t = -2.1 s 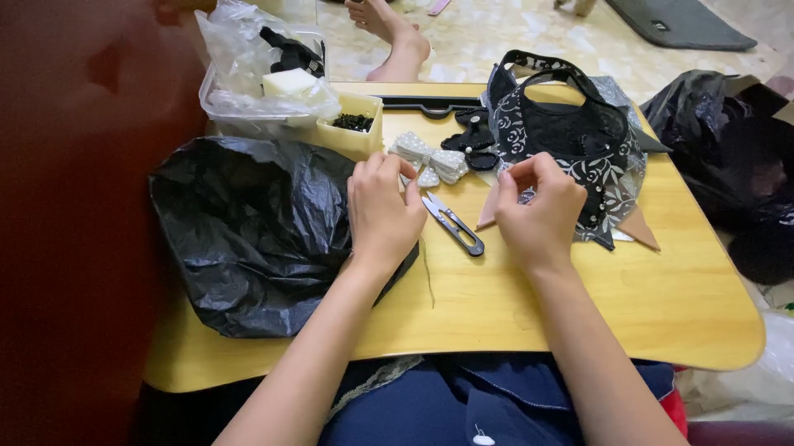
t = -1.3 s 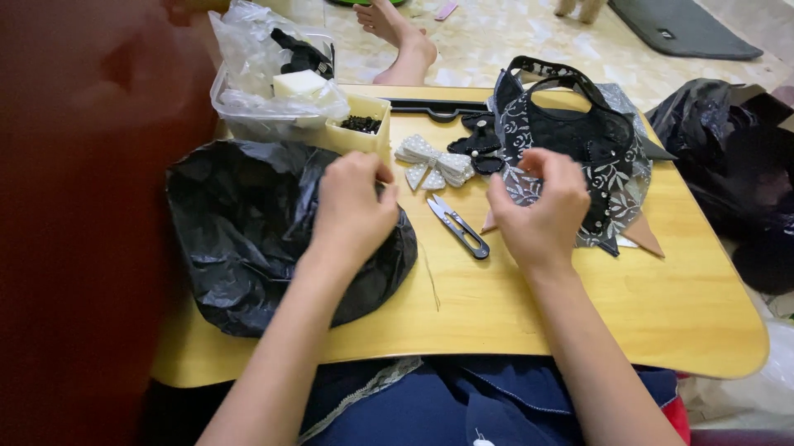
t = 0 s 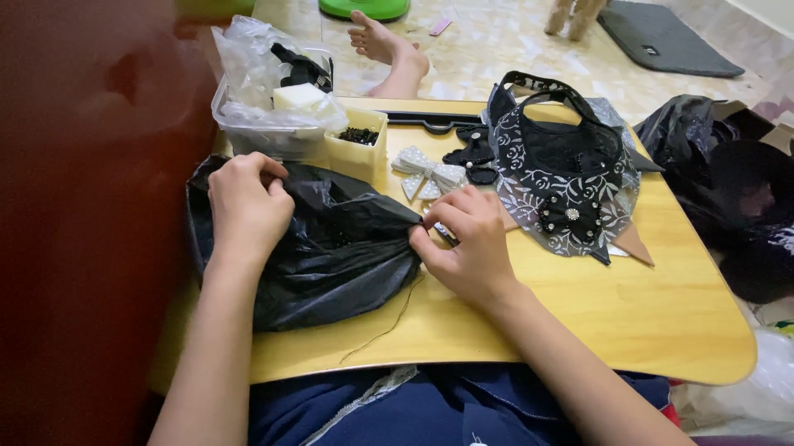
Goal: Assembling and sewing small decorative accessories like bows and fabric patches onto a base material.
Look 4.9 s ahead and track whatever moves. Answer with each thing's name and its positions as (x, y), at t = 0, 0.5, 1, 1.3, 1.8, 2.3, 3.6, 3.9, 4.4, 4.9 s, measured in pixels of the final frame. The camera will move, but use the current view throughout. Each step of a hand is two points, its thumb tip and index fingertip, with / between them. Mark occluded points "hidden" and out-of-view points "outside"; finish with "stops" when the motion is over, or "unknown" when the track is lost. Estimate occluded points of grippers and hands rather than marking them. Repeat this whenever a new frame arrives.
black plastic bag of beads: (315, 243) (323, 237) (319, 246) (319, 244) (318, 242) (325, 250) (261, 258) (278, 244) stops
left hand: (271, 190)/(285, 182) (296, 195)/(336, 171) (334, 277)/(329, 164) (322, 279)/(321, 171) (285, 154)/(269, 134) (280, 210)/(257, 197) (361, 154)/(360, 147) (394, 169)/(385, 169) (397, 178)/(388, 180) (396, 179)/(383, 173)
right hand: (416, 224)/(425, 231) (443, 218)/(448, 181) (427, 235)/(403, 185) (424, 236)/(412, 190) (423, 233)/(413, 191) (423, 231)/(413, 192) (360, 274)/(367, 233) (407, 216)/(395, 190) (440, 179)/(439, 168) (411, 182)/(416, 177)

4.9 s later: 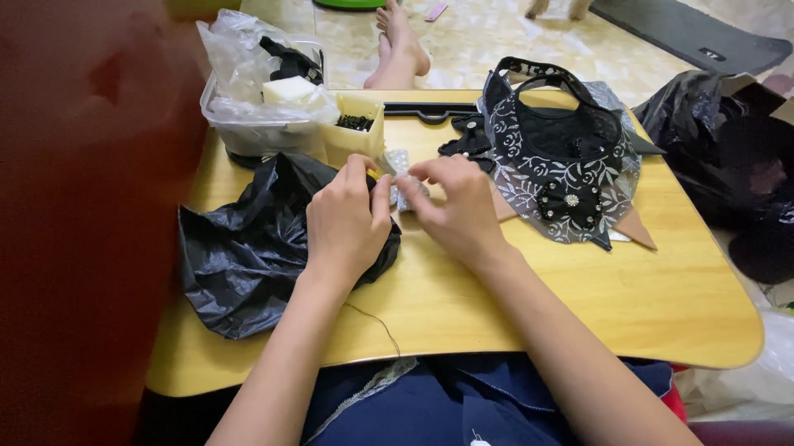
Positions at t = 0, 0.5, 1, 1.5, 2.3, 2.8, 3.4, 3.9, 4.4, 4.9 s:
black thread spool with yellow ends: (371, 177) hidden hidden hidden (368, 223) stops
clear needle tube with red cap: hidden (428, 170) (426, 169) (474, 188) (539, 214) (520, 230) (484, 254) stops
left hand: (386, 180)/(372, 175) (383, 181)/(369, 171) (422, 176)/(416, 170) (421, 189)/(428, 193) (481, 195)/(475, 187) (493, 182)/(485, 185) (426, 199)/(428, 194) (425, 214)/(432, 203) (431, 219)/(445, 204) (432, 220)/(446, 206)
right hand: (401, 182)/(407, 177) (432, 178)/(430, 169) (431, 181)/(424, 168) (428, 192)/(425, 187) (563, 150)/(551, 154) (524, 164)/(514, 169) (458, 189)/(447, 193) (457, 195)/(453, 199) (447, 207)/(446, 211) (445, 211)/(444, 213)

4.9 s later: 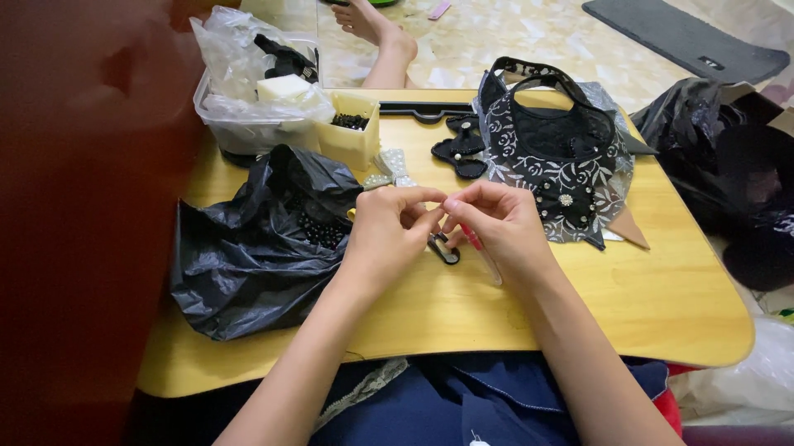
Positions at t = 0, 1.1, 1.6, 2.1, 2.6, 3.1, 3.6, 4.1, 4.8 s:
black thread spool with yellow ends: (352, 213) (352, 213) (352, 213) (352, 213) (352, 213) (362, 208) (369, 204) (375, 201) (420, 192)
clear needle tube with red cap: (483, 253) (484, 257) (481, 258) (482, 259) (481, 266) (469, 257) hidden hidden (459, 185)
left hand: (433, 213)/(447, 200) (434, 218)/(447, 203) (433, 217)/(446, 211) (430, 203)/(436, 203) (432, 213)/(429, 219) (424, 202)/(417, 209) (413, 188)/(407, 196) (361, 194)/(349, 194) (411, 180)/(411, 185)
right hand: (446, 204)/(445, 207) (447, 209)/(446, 213) (445, 207)/(445, 211) (446, 213)/(445, 212) (444, 223)/(441, 221) (442, 220)/(438, 220) (439, 221)/(436, 211) (442, 209)/(440, 194) (463, 180)/(452, 192)

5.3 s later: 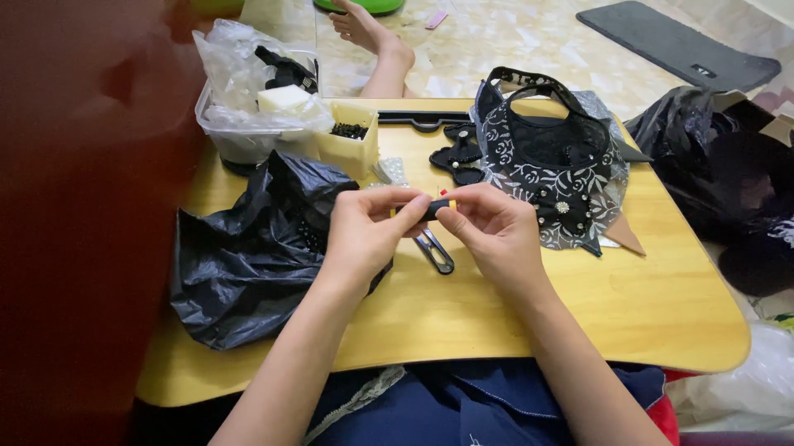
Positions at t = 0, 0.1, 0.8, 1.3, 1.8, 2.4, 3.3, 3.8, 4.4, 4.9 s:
black thread spool with yellow ends: (428, 209) (428, 211) (437, 190) (433, 200) (430, 205) (456, 185) (434, 212) stops
clear needle tube with red cap: (444, 193) (442, 195) (467, 180) (461, 185) (466, 195) (488, 176) (500, 199) (464, 199) (465, 174) (446, 196)
left hand: (424, 200)/(423, 200) (422, 204)/(415, 200) (383, 180)/(367, 181) (427, 208)/(422, 208) (412, 226)/(400, 219) (333, 177)/(339, 186) (339, 140)/(346, 146) (407, 201)/(406, 175) (418, 233)/(419, 163) (415, 253)/(425, 194)
right hand: (434, 210)/(438, 198) (430, 213)/(433, 198) (449, 194)/(453, 182) (443, 200)/(448, 188) (439, 200)/(445, 190) (466, 190)/(470, 179) (463, 187)/(481, 180) (423, 224)/(442, 193) (434, 177)/(440, 161) (413, 192)/(410, 184)

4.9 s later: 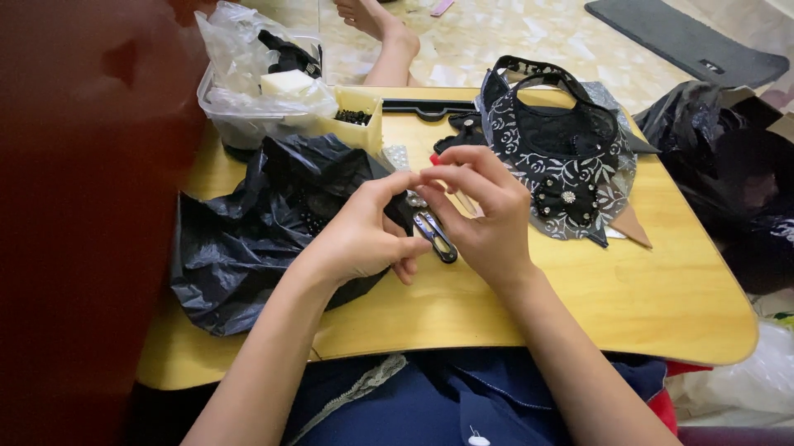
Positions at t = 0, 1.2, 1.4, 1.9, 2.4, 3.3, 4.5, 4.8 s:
clear needle tube with red cap: (454, 186) (525, 153) (526, 151) (486, 169) (475, 196) hidden (457, 195) (455, 181)
strand of black thread: (315, 352) (307, 342) (304, 343) (302, 356) (292, 358) (447, 306) (453, 300) (457, 296)
left hand: (421, 245)/(431, 184) (384, 246)/(401, 223) (382, 243)/(394, 212) (399, 172)/(394, 164) (406, 161)/(413, 152) (448, 202)/(443, 197) (461, 227)/(464, 218) (461, 218)/(462, 213)
right hand: (421, 182)/(418, 173) (504, 150)/(509, 147) (510, 150)/(514, 148) (481, 160)/(482, 159) (468, 176)/(466, 173) (448, 195)/(450, 188) (450, 176)/(499, 108) (454, 169)/(446, 179)

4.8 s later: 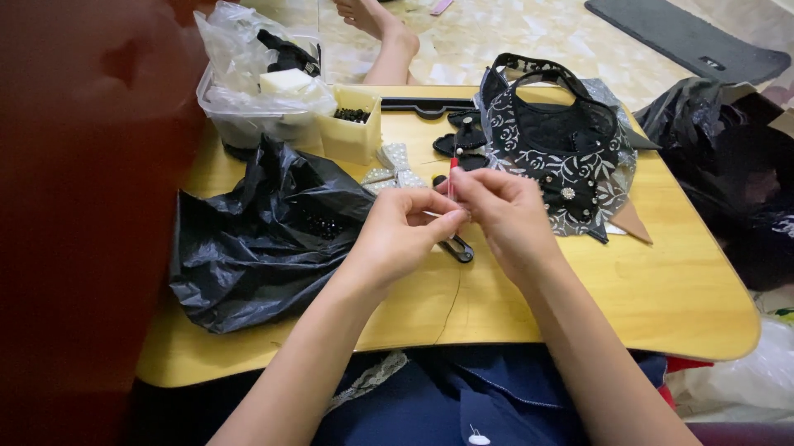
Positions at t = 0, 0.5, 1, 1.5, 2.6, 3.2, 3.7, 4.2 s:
clear needle tube with red cap: (453, 181) (461, 178) (451, 196) stops
left hand: (459, 217)/(461, 212) (401, 173)/(404, 171) (407, 185)/(410, 178) (401, 189)/(407, 180) (404, 193)/(411, 183) stops
right hand: (452, 169)/(445, 178) (459, 179)/(456, 175) (438, 201)/(444, 180) (434, 203)/(440, 183) (432, 207)/(439, 185) (434, 203)/(441, 184) stops

